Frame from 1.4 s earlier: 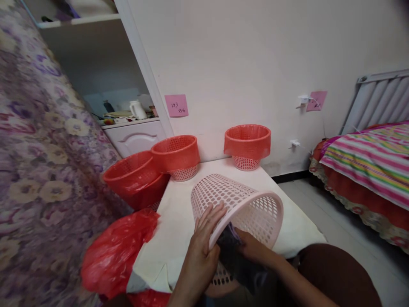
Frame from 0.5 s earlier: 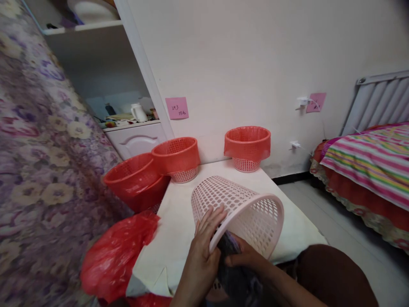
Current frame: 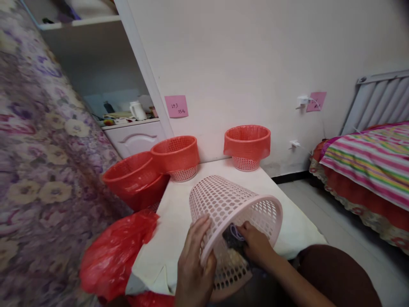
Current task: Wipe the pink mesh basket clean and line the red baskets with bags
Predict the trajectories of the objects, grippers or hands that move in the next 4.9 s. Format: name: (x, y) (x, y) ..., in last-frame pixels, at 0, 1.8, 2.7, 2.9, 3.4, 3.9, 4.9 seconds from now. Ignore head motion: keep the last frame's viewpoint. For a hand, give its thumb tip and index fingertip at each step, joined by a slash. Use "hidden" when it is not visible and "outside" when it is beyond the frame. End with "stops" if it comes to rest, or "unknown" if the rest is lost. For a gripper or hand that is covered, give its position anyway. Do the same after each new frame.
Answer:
pink mesh basket: (234, 222) (247, 219) (243, 219) (235, 220) (233, 220) (235, 225) (214, 226)
dark grey cleaning cloth: (234, 239) hidden (262, 258) (265, 250) (265, 252) (265, 255) (283, 238)
left hand: (204, 255)/(209, 226) (238, 258)/(245, 222) (216, 265)/(228, 228) (207, 267)/(225, 224) (242, 249)/(256, 215) (240, 251)/(258, 218) (161, 231)/(159, 202)

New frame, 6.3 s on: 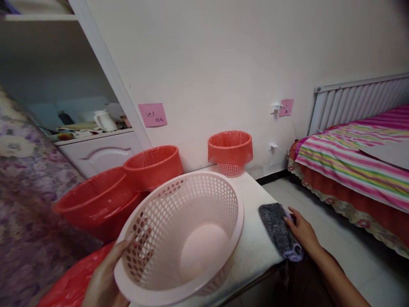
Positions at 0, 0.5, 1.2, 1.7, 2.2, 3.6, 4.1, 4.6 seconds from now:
pink mesh basket: (185, 239) (182, 240) (194, 236) (200, 243) stops
dark grey cleaning cloth: (280, 229) (278, 227) (286, 235) stops
left hand: (142, 241)/(145, 221) (142, 246)/(144, 224) (124, 248)/(140, 227) outside outside unknown
right hand: (287, 216)/(288, 209) (263, 226)/(265, 210) (266, 239)/(267, 221) (278, 269)/(274, 253) outside unknown

